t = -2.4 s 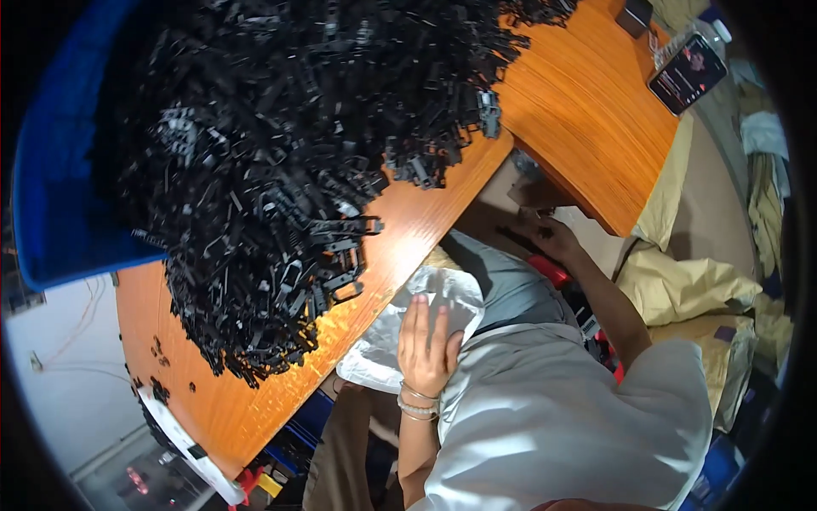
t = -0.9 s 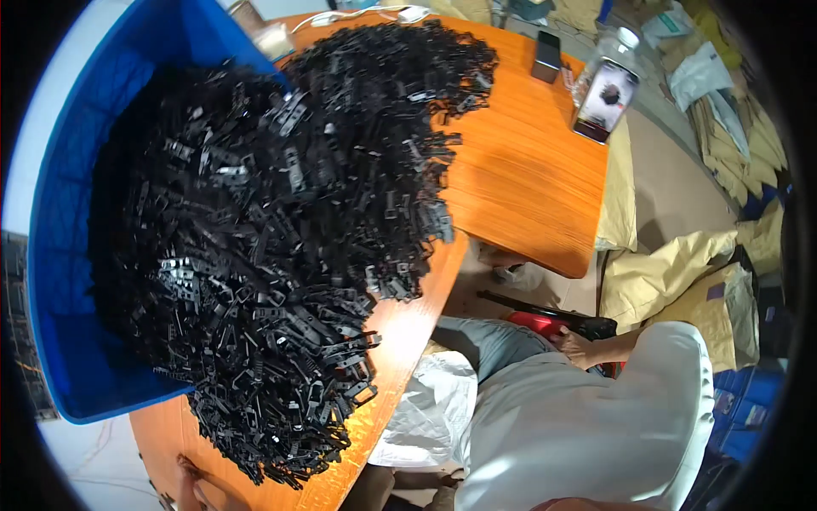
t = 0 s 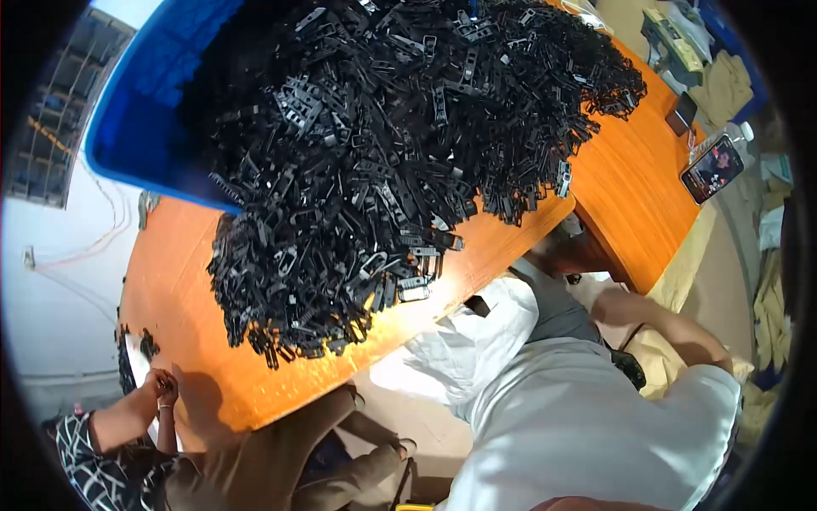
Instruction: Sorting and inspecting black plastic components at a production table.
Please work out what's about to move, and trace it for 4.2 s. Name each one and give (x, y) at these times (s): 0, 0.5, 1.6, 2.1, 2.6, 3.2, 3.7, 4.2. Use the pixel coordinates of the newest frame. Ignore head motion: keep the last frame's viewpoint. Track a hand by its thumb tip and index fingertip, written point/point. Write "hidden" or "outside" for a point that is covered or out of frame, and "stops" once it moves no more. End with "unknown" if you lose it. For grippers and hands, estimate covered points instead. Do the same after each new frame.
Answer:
black plastic clip: hidden hidden (449, 261) (462, 245) (464, 285) (488, 253) (473, 246) (465, 255)
black plastic strip: hidden hidden hidden hidden hidden hidden (393, 211) (452, 254)
left hand: (206, 434)/(214, 434) (437, 394)/(442, 390) (340, 229)/(334, 235) (444, 263)/(422, 241) (442, 276)/(463, 273) (415, 227)/(415, 230) (397, 234)/(396, 235) (434, 255)/(456, 277)
right hand: (593, 318)/(596, 317) (536, 116)/(534, 112) (456, 271)/(454, 262) (475, 253)/(469, 243) (483, 277)/(471, 279) (503, 255)/(501, 254) (491, 246)/(486, 241) (484, 253)/(484, 248)

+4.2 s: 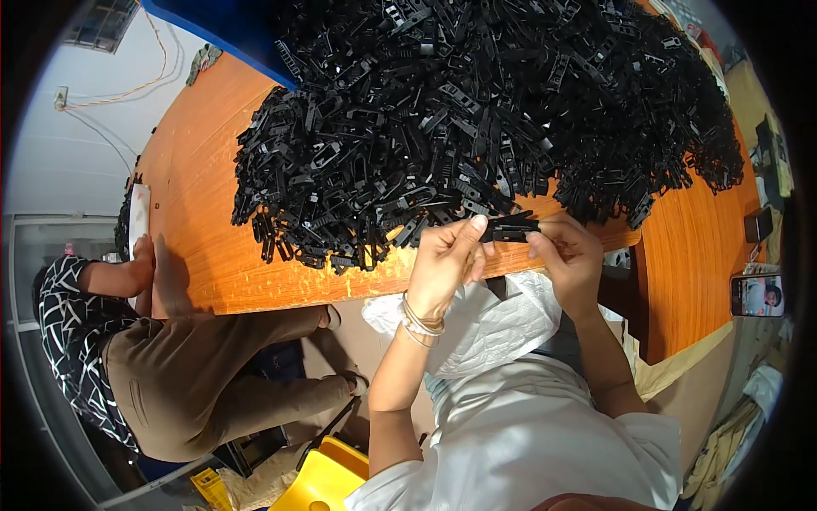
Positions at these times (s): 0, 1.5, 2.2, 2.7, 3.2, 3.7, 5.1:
black plastic clip: (511, 231) (489, 263) (487, 257) (484, 249) (487, 234) (469, 250) (459, 267)
black plastic lever piece: hidden hidden hidden (297, 61) (443, 204) (465, 243) (453, 254)
left hand: (479, 215)/(491, 249) (289, 48)/(288, 48) (350, 46)/(343, 40) (292, 59)/(288, 51) (451, 202)/(452, 149) (473, 271)/(465, 220) (441, 267)/(443, 238)
right hand: (530, 239)/(532, 233) (512, 265)/(506, 253) (513, 260)/(505, 249) (506, 256)/(502, 244) (518, 233)/(503, 217) (503, 243)/(490, 229) (492, 265)/(485, 250)

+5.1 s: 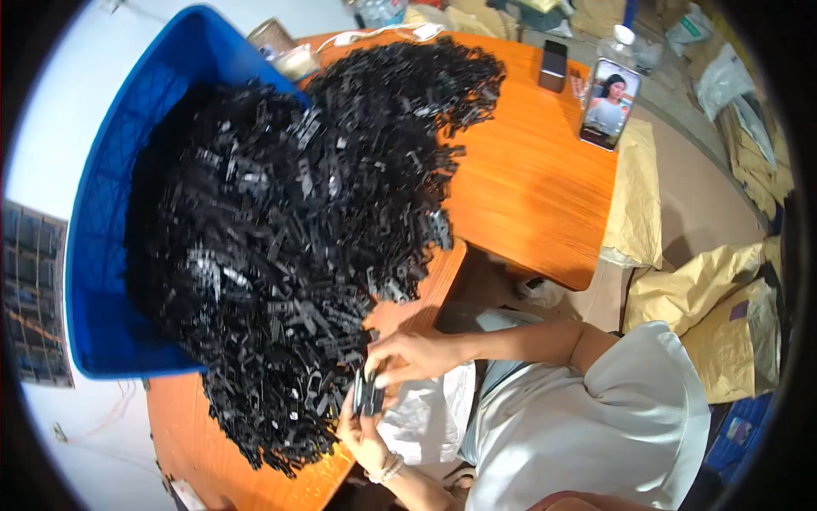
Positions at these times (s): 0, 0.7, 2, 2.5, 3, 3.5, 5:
black plastic clip: (371, 395) (401, 380) hidden hidden hidden hidden hidden
black plastic lever piece: (360, 391) (390, 375) hidden hidden hidden hidden hidden
black plastic clip: hidden hidden (374, 380) (386, 374) (398, 372) (401, 378) (374, 367)
black plastic buckle frame: hidden hidden hidden (412, 288) (418, 324) (412, 373) hidden
left hand: (367, 401)/(355, 383) (408, 390)/(386, 374) (382, 386)/(377, 386) (395, 376)/(368, 367) (408, 378)/(385, 368) (408, 384)/(391, 370) (385, 364)/(382, 361)
right hand: (379, 381)/(372, 374) (415, 369)/(385, 355) (417, 286)/(405, 268) (418, 302)/(417, 294) (425, 333)/(423, 324) (423, 371)/(410, 370) (392, 359)/(382, 346)

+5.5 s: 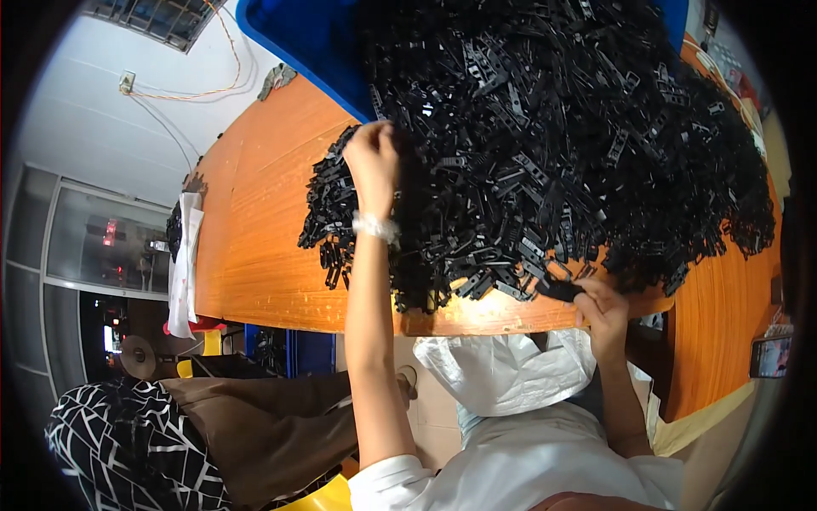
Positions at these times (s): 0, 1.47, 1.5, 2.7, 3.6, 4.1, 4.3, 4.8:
black plastic clip: (559, 290) (542, 323) (543, 326) hidden hidden hidden hidden hidden
black plastic clip: (585, 272) (585, 272) (585, 272) (585, 272) (554, 304) (590, 309) (582, 308) (589, 299)
left hand: (392, 133)/(393, 129) (538, 332)/(538, 294) (540, 337)/(540, 297) (553, 288)/(554, 279) (551, 314)/(552, 285) (556, 235)/(558, 230) (559, 232)/(552, 230) (558, 266)/(555, 257)
right hand: (579, 298)/(574, 284) (560, 333)/(561, 317) (560, 332)/(562, 315) (592, 307)/(591, 294) (566, 320)/(566, 311) (605, 316)/(600, 313) (598, 316)/(593, 314) (601, 311)/(598, 303)

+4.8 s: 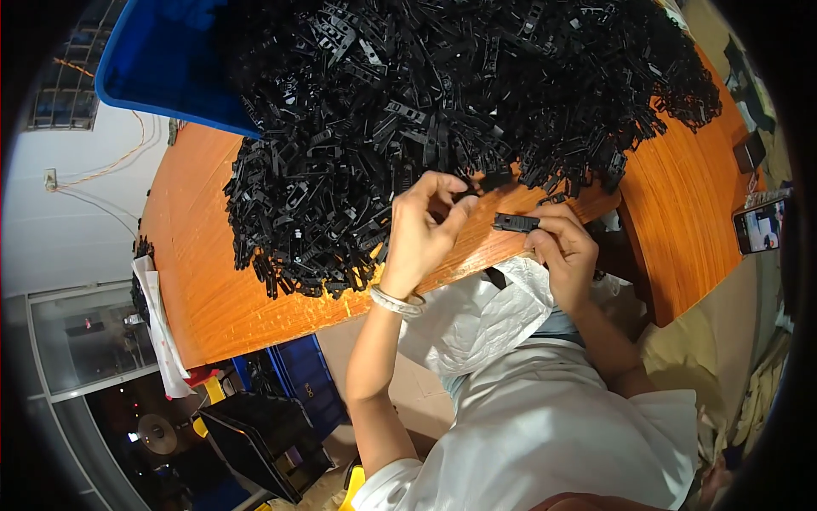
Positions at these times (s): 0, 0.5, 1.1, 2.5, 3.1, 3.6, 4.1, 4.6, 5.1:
black plastic clip: (516, 222) (495, 222) (496, 225) (493, 263) (491, 273) (481, 298) hidden hidden hidden
black plastic strip: (483, 185) (488, 215) hidden hidden hidden hidden hidden hidden hidden
black plastic lever piece: hidden hidden hidden (462, 224) (483, 256) (478, 293) hidden hidden hidden
black plastic buckle frame: (554, 201) (554, 201) (554, 201) (554, 201) (554, 201) (554, 201) (553, 205) (526, 235) (511, 237)
left hand: (468, 200)/(461, 191) (500, 221)/(503, 228) (291, 132)/(291, 128) (473, 239)/(466, 227) (491, 289)/(479, 254) (486, 310)/(476, 282) (309, 171)/(310, 168) (269, 115)/(266, 120) (280, 107)/(282, 110)
right hand: (536, 231)/(530, 224) (523, 223)/(523, 220) (520, 224)/(510, 215) (518, 257)/(511, 239) (513, 268)/(506, 244) (517, 264)/(510, 250) (543, 222)/(556, 214) (535, 246)/(537, 239) (521, 248)/(522, 239)

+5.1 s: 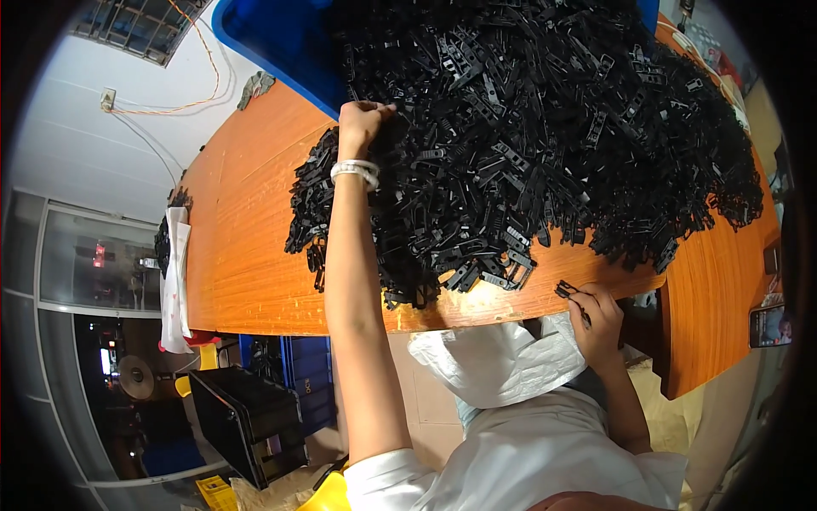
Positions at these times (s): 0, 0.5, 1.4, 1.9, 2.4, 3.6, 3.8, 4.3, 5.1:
black plastic buckle frame: (568, 293) (566, 285) (566, 287) (567, 284) (567, 261) stops
black plastic piece: hidden hidden hidden (380, 114) (537, 236) (592, 316) (606, 381) hidden hidden
black plastic clip: hidden hidden hidden hidden hidden (535, 247) (529, 258) (531, 253) (543, 262)
left hand: (383, 107)/(383, 111) (388, 138)/(377, 137) (398, 126)/(385, 121) (399, 118)/(393, 95) (538, 242)/(559, 214) (542, 263)/(536, 255) (540, 266)/(528, 254) (539, 262)/(538, 229) (553, 268)/(550, 237)
right hand: (572, 304)/(576, 297) (572, 297)/(576, 289) (571, 298)/(574, 289) (573, 294)/(576, 285) (575, 254)/(576, 239) (601, 325)/(593, 303) (607, 383)/(605, 368) (610, 360)/(613, 352) (637, 351)/(634, 348)

